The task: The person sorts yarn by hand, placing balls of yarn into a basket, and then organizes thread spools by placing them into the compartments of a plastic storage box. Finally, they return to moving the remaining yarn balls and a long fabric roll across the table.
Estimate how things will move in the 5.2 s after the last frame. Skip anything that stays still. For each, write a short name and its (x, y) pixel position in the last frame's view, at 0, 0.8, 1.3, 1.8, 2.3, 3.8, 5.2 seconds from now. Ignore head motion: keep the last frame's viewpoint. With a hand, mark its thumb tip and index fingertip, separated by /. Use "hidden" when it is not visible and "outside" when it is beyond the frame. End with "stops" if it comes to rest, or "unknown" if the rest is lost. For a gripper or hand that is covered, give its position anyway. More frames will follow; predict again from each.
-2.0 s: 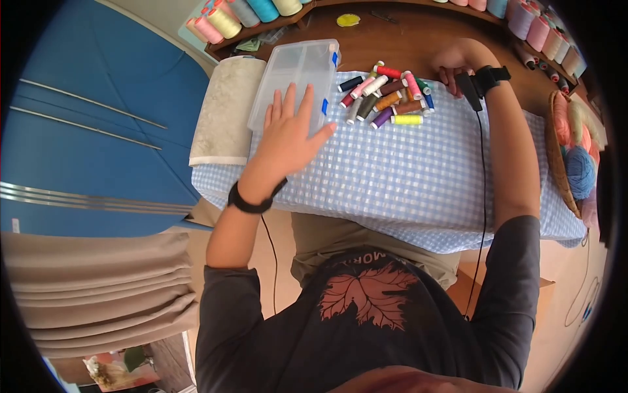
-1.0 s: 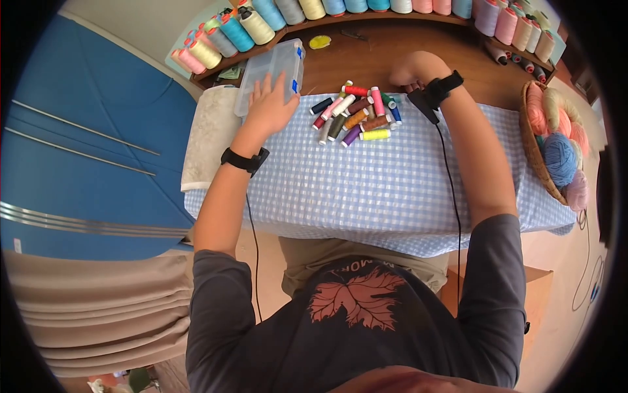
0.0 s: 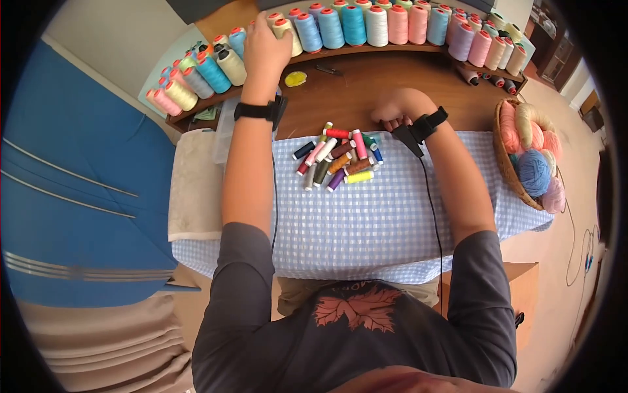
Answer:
pale yellow thread cone: (287, 37) (287, 59) (299, 118) (303, 120) (297, 121) hidden (297, 120)
light blue thread cone: (308, 32) (307, 33) (321, 43) (326, 76) (320, 111) stops
grey thread cone with red core: (266, 45) (266, 45) (266, 45) (266, 45) (266, 45) (349, 104) (341, 110)
dusty blue thread cone: (331, 29) (331, 29) (331, 29) (331, 29) (331, 29) (360, 45) (361, 107)
left hand: (296, 31)/(270, 15) (290, 50)/(279, 36) (301, 103)/(301, 92) (305, 105)/(292, 99) (304, 100)/(288, 98) (361, 87)/(344, 80) (230, 56)/(222, 53)
right hand: (379, 118)/(391, 130) (307, 24)/(299, 12) (312, 31)/(321, 17) (311, 57)/(324, 50) (307, 89)/(317, 93) (351, 26)/(360, 20) (356, 28)/(353, 9)

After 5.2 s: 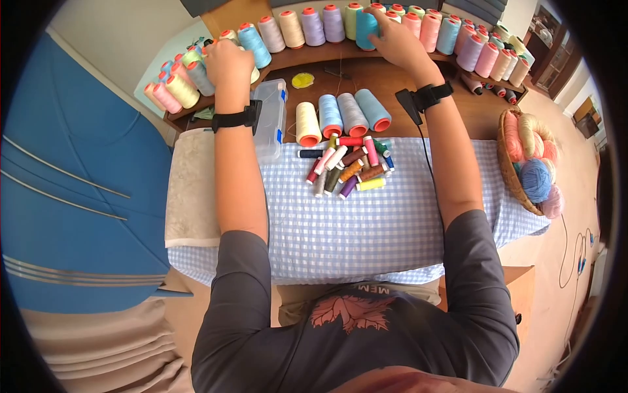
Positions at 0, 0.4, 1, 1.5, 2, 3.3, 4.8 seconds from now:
teal thread cone: (366, 29) (366, 35) (406, 95) (396, 104) stops
cream thread cone with black core: (247, 67) (244, 66) (243, 65) (304, 53) (413, 116) (409, 164) (409, 161)
white thread cone: (390, 31) (390, 31) (390, 31) (390, 31) (390, 31) (418, 102) (413, 100)
salmon pink thread cone: (411, 26) (411, 26) (411, 26) (411, 26) (411, 26) (411, 26) (437, 89)
sky blue thread cone: (254, 46) (254, 46) (254, 46) (254, 46) (254, 46) (254, 46) (300, 46)
left hand: (239, 52)/(230, 49) (243, 55)/(225, 49) (242, 57)/(234, 48) (299, 36)/(286, 31) (417, 95)/(407, 89) (402, 183)/(414, 159) (301, 34)/(281, 25)
right hand: (371, 33)/(369, 13) (365, 33)/(374, 19) (389, 74)/(390, 69) (387, 84)/(393, 83) (412, 43)/(406, 24) (407, 83)/(412, 81) (426, 54)/(430, 50)

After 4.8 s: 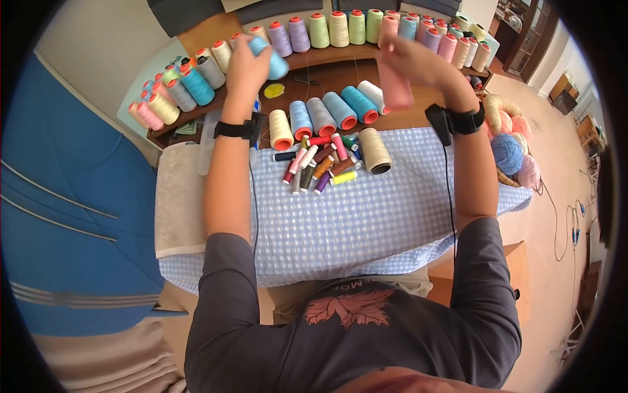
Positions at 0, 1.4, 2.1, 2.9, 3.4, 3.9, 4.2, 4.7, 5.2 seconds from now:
salmon pink thread cone: (394, 82) (412, 137) stops
sky blue thread cone: (268, 58) (392, 139) (397, 147) stops
lilac thread cone: (430, 41) (427, 43) (384, 68) (354, 139) stops
turquoise thread cone: (197, 85) (197, 85) (201, 87) (302, 107) (324, 149) (307, 167) stops
powder blue thread cone: (407, 28) (407, 28) (407, 28) (405, 31) (410, 35) (383, 124) stops
salmon pink thread cone: (389, 30) (389, 30) (389, 30) (389, 30) (389, 30) (389, 30) (389, 30) (391, 35) (398, 88)
left hand: (268, 47)/(250, 40) (386, 129)/(380, 108) (201, 74)/(188, 65) (305, 94)/(302, 82) (334, 136)/(320, 124) (313, 141)/(306, 132) (315, 129)/(302, 127) (325, 117)/(312, 114) (296, 72)/(281, 65)
right hand: (381, 51)/(385, 48) (425, 38)/(434, 26) (383, 48)/(385, 46) (401, 38)/(407, 14) (410, 30)/(421, 23) (372, 106)/(367, 104) (372, 102)/(373, 100) (393, 36)/(398, 17) (390, 60)/(384, 59)

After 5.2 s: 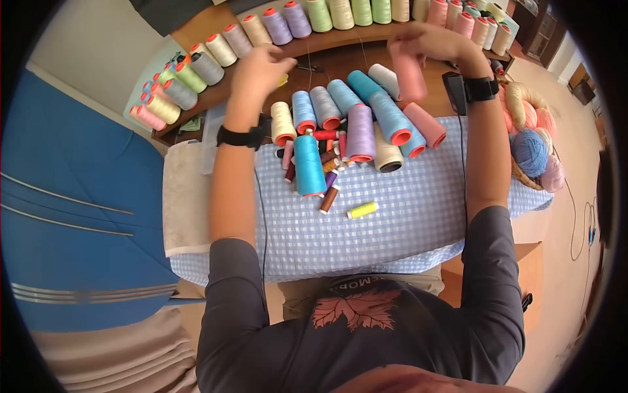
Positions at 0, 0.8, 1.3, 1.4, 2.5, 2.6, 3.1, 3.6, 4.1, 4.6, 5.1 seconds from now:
salmon pink thread cone: (409, 75) (411, 109) stops
grey thread cone with black core: (206, 69) (210, 68) (321, 96) (326, 122) (329, 137) stops
small neon yellow spool: (362, 210) (362, 210) (362, 210) (362, 210) (365, 179) (359, 181) (359, 181) (359, 181) (359, 181) (358, 173) (357, 175)
small brown spool: (329, 199) (329, 199) (329, 199) (329, 199) (332, 193) (333, 193) (331, 197) (332, 192) (352, 195) (356, 178) (360, 183)
left hand: (292, 62)/(277, 54) (210, 61)/(193, 58) (318, 73)/(309, 61) (330, 100)/(322, 89) (367, 194)/(366, 180) (353, 221)/(349, 211) (346, 227)/(343, 206) (333, 210)/(327, 204) (348, 205)/(346, 202) (360, 190)/(356, 176) (362, 212)/(351, 211)
right hand: (398, 43)/(392, 42) (388, 72)/(392, 75) (394, 56)/(397, 58) (394, 53)/(396, 54) (395, 55)/(396, 57) (399, 55)/(398, 56) (392, 57)/(395, 61) (393, 58)/(395, 61) (395, 55)/(397, 57) (398, 57)/(397, 57) (419, 25)/(412, 23)

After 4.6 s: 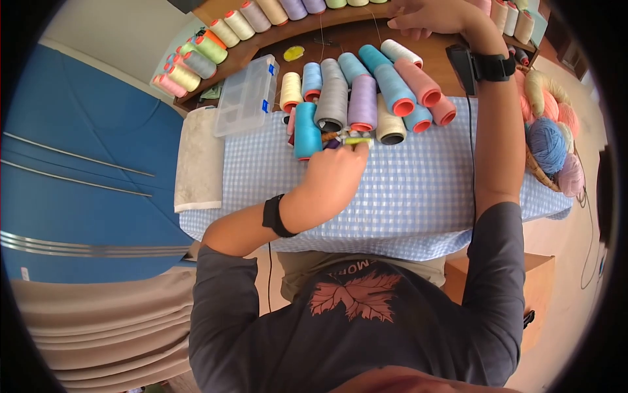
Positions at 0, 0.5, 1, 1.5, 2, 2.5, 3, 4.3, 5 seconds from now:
bright pink thread cone: (480, 5) (480, 5) (479, 10) (475, 9) (362, 39) (351, 97) stops
lavender thread cone: (293, 8) (293, 8) (293, 8) (291, 0) (293, 4) (305, 84) (303, 87) (303, 88) (294, 91)
lavender thread cone: (314, 5) (314, 5) (314, 5) (314, 5) (314, 5) (314, 5) (314, 5) (293, 14) (316, 77)
pale green thread cone: outside outside outside outside outside outside outside (323, 14) (336, 63)
left hand: (358, 159)/(355, 145) (358, 182)/(347, 180) (323, 14)/(315, 12) outside (296, 1)/outside (312, 65)/(304, 65) (306, 68)/(294, 69) (306, 70)/(289, 64) (300, 65)/(293, 61)
right hand: (392, 24)/(397, 27) (429, 0)/outside outside outside (356, 8)/(358, 16) (333, 68)/(347, 71) (355, 17)/outside (288, 11)/outside (282, 51)/(305, 60)

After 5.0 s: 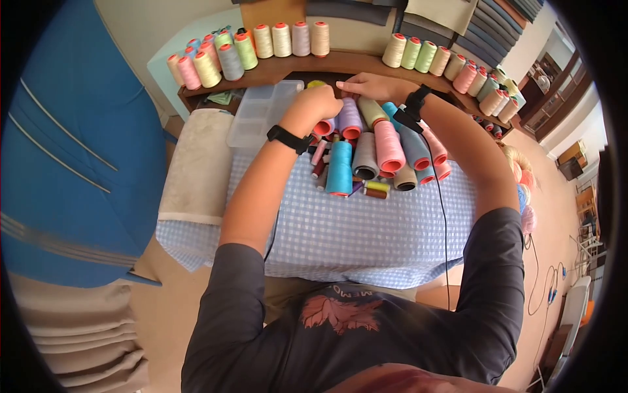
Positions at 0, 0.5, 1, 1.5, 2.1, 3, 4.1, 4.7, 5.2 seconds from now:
pale green thread cone: (372, 112) (372, 111) (372, 111) (374, 112) (374, 112) hidden (409, 128) hidden hidden
ivory thread cone: (394, 50) (394, 50) (392, 52) (398, 80) (389, 109) (395, 113) (395, 113) hidden hidden
light green thread cone: (411, 53) (408, 56) (407, 57) (419, 87) (413, 113) (414, 113) (414, 113) hidden hidden
blue yarn ball: (522, 196) (522, 196) (522, 196) (522, 196) (522, 196) (522, 196) (522, 206) (466, 159) (463, 160)
pale pink yarn ball: (528, 219) (528, 219) (528, 219) (528, 219) (528, 219) (529, 223) (529, 231) (480, 191) (485, 201)
left hand: (341, 104)/(329, 96) (344, 105)/(326, 90) (345, 97)/(331, 93) (378, 114)/(373, 101) (375, 121)/(371, 104) (432, 151)/(432, 128) (513, 214)/(529, 184) (461, 170)/(466, 150) (474, 167)/(466, 146)
right hand: (337, 85)/(342, 99) (395, 44)/(402, 28) (385, 45)/(399, 32) (391, 71)/(397, 64) (384, 97)/(393, 98) (530, 205)/(539, 191) (519, 235)/(538, 223) (467, 202)/(480, 179) (493, 215)/(506, 194)

